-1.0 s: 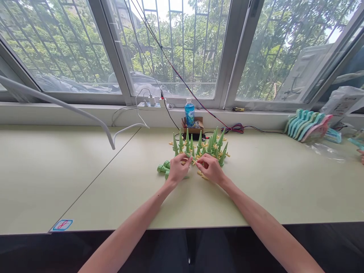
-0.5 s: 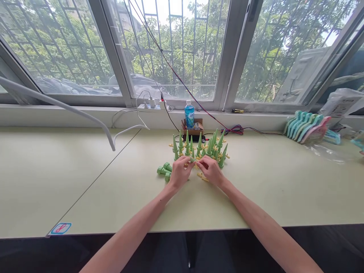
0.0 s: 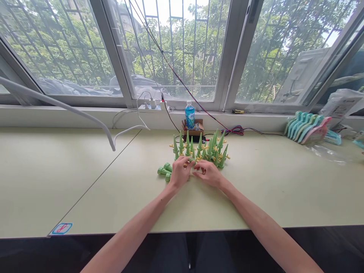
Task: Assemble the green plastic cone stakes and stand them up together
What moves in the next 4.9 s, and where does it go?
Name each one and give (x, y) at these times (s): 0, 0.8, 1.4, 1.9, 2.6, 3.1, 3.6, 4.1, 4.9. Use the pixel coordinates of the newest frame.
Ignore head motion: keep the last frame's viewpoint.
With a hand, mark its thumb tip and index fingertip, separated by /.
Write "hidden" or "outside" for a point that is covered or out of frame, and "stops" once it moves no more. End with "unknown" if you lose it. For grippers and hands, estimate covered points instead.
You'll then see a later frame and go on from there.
green plastic cone stake: (191, 160) (186, 156) (185, 156) (184, 156) (187, 157) (187, 157) (188, 158) (191, 159) (195, 161)
small yellow plastic valve: (194, 169) (189, 175) (192, 169) (196, 161) (196, 162) (195, 162) (196, 162) (197, 162) (201, 159)
left hand: (194, 161)/(195, 162) (191, 157)/(191, 160) (190, 157)/(190, 160) (189, 156)/(188, 158) (193, 158)/(192, 159) (193, 158)/(193, 159) (194, 159)/(193, 160) (195, 161)/(195, 160) (199, 164)/(198, 161)
right hand: (195, 173)/(195, 171) (191, 175)/(190, 177) (194, 169)/(192, 172) (198, 163)/(196, 164) (198, 163)/(197, 164) (198, 164)/(197, 164) (197, 165)/(196, 163) (197, 164)/(196, 163) (201, 162)/(199, 158)

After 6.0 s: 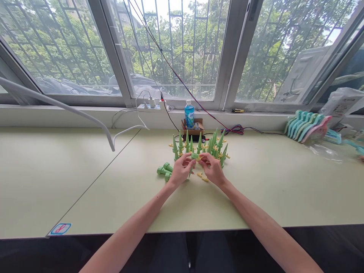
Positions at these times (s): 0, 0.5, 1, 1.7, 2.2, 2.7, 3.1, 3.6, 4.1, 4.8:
green plastic cone stake: (195, 158) (195, 157) (196, 156) (193, 163) (194, 157) (195, 160) (194, 162) (196, 166) stops
left hand: (197, 161)/(195, 156) (197, 161)/(195, 155) (196, 163)/(195, 153) (193, 156)/(192, 169) (198, 161)/(191, 168) (197, 164)/(199, 161) (196, 164)/(198, 161) (192, 165)/(199, 162) (194, 159)/(194, 156) (198, 166)/(198, 158)
right hand: (200, 161)/(199, 158) (201, 161)/(199, 159) (201, 160)/(199, 158) (200, 163)/(196, 162) (200, 163)/(198, 164) (200, 162)/(198, 164) (199, 162)/(198, 166) (200, 161)/(201, 170) stops

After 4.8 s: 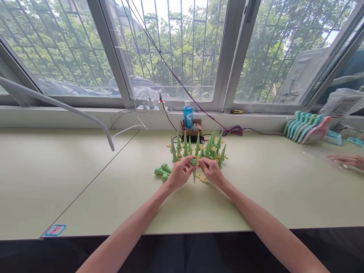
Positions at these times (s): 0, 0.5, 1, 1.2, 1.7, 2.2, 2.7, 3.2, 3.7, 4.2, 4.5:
left hand: (196, 167)/(197, 158) (197, 165)/(194, 160) (198, 165)/(195, 157) (189, 156)/(191, 166) (197, 162)/(195, 170) (198, 168)/(196, 171) (198, 164)/(194, 163) (199, 163)/(196, 170) (200, 168)/(196, 164) (193, 156)/(195, 172) (194, 158)/(197, 170)

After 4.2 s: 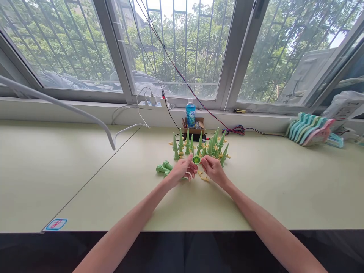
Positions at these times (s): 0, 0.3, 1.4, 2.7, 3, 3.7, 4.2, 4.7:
left hand: (195, 155)/(196, 170) (195, 156)/(198, 169) (199, 165)/(199, 161) (201, 167)/(201, 161) (201, 167)/(201, 161) (200, 160)/(199, 167) (202, 168)/(202, 162) (199, 161)/(196, 162)

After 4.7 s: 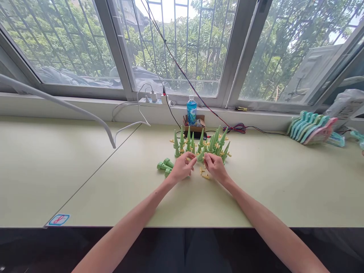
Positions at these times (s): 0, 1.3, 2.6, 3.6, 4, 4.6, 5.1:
left hand: (199, 158)/(197, 159) (203, 165)/(200, 159) (202, 166)/(202, 165) (201, 160)/(197, 167) (202, 165)/(201, 162) (199, 158)/(196, 161) (200, 161)/(197, 165)

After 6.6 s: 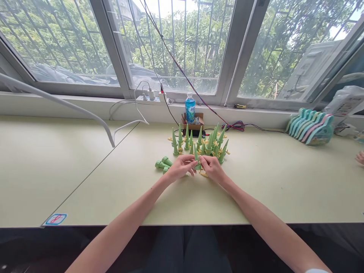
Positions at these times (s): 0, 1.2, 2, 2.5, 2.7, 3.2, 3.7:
green plastic cone stake: (197, 160) (199, 156) (198, 156) (199, 156) (198, 156) (198, 156) (190, 152)
left hand: (201, 163)/(198, 165) (199, 162)/(202, 167) (199, 162)/(203, 168) (199, 160)/(201, 167) (197, 159)/(199, 168) (197, 158)/(199, 167) (194, 156)/(191, 156)
right hand: (200, 157)/(206, 167) (195, 164)/(204, 169) (195, 165)/(204, 169) (194, 164)/(205, 170) (194, 165)/(205, 170) (194, 165)/(203, 170) (201, 156)/(203, 162)

